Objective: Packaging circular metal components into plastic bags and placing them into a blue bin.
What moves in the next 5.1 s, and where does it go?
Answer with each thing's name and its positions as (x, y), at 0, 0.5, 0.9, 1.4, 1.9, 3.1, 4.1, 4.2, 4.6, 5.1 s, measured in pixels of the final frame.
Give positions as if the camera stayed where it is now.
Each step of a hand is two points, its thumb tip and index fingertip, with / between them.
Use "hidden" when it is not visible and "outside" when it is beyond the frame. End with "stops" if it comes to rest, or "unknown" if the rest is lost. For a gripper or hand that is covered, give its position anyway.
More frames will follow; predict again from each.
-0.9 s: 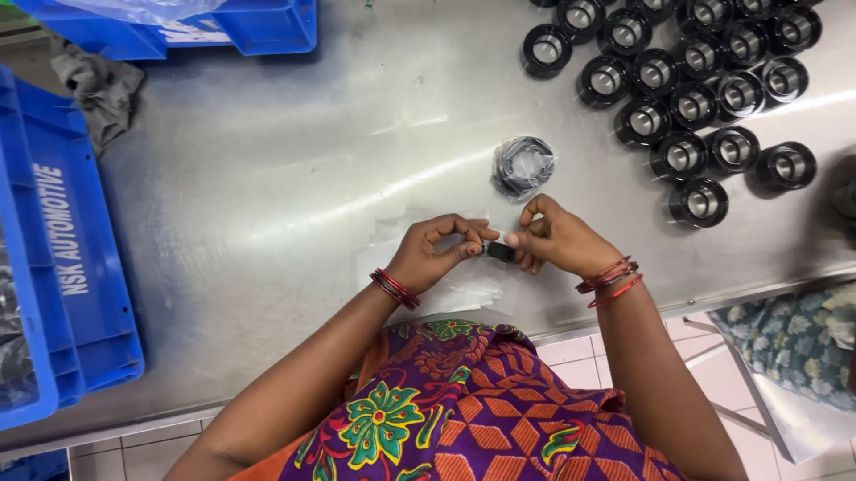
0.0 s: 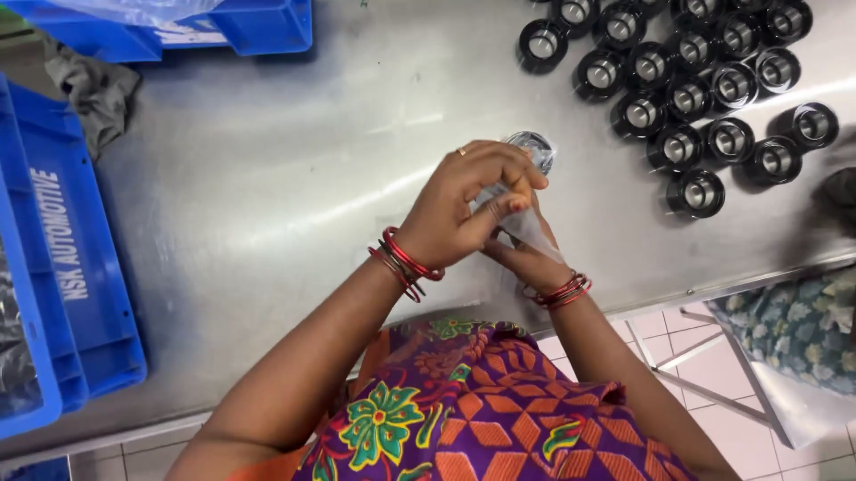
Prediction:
black metal ring: (506, 238) (519, 221) (538, 158) (464, 151) (418, 137) stops
black metal ring: (542, 45) (542, 45) (542, 45) (542, 45) (547, 82) (510, 225) (511, 150) stops
black metal ring: (601, 75) (601, 75) (601, 75) (601, 75) (601, 75) (601, 75) (611, 96) (600, 103) (586, 105) (522, 245)
stack of bagged metal rings: (530, 152) (530, 152) (530, 152) (461, 161) (417, 151) stops
small clear plastic bag: (522, 227) (519, 222) (535, 161) (464, 151) (418, 137) stops
small clear plastic bag: hidden hidden hidden hidden (487, 261) (526, 232) (511, 149) stops
small clear plastic bag: hidden hidden hidden hidden hidden hidden hidden (450, 240) (435, 238) (492, 239)
left hand: (520, 205)/(517, 201) (502, 245)/(499, 234) (497, 241)/(498, 213) (483, 294)/(488, 294) (485, 262)/(481, 261) (504, 257)/(500, 247) (498, 262)/(498, 260) (504, 265)/(499, 254) (501, 257)/(496, 249) (494, 238)/(492, 230)
right hand: (476, 252)/(501, 181) (532, 222)/(517, 204) (553, 178)/(556, 162) (462, 193)/(462, 114) (565, 124)/(537, 61) (499, 223)/(507, 210) (593, 133)/(623, 71) (588, 140)/(617, 77) (565, 132)/(610, 89) (530, 263)/(532, 242)

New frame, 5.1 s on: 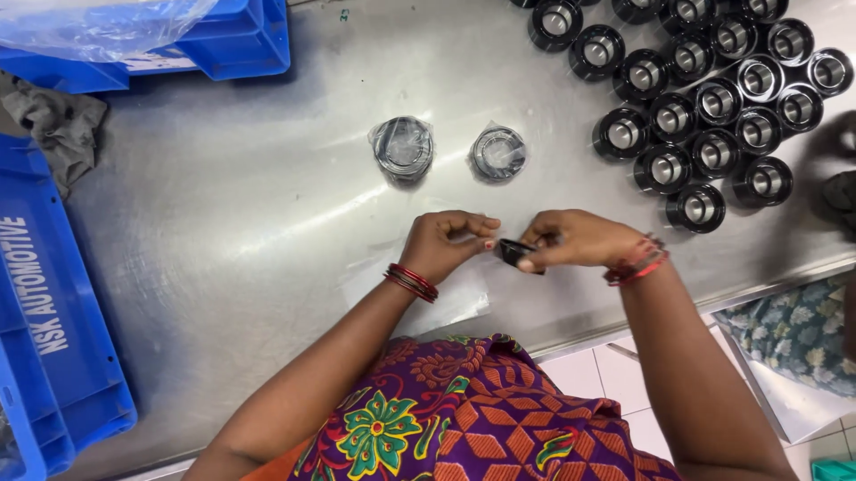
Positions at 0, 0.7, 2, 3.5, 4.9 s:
black metal ring: (515, 253) (500, 256) (501, 148) (501, 148) hidden
black metal ring: (622, 134) (622, 134) (622, 134) (495, 251) (506, 148)
small clear plastic bag: (487, 246) (486, 243) (500, 150) (500, 150) hidden
small clear plastic bag: hidden hidden hidden (486, 266) (504, 149)
left hand: (489, 245)/(487, 237) (471, 248)/(475, 238) (477, 282)/(477, 279) (491, 237)/(485, 232) (498, 274)/(492, 266)
right hand: (526, 268)/(528, 246) (498, 254)/(507, 252) (545, 171)/(536, 123) (477, 280)/(477, 211) (629, 207)/(672, 155)

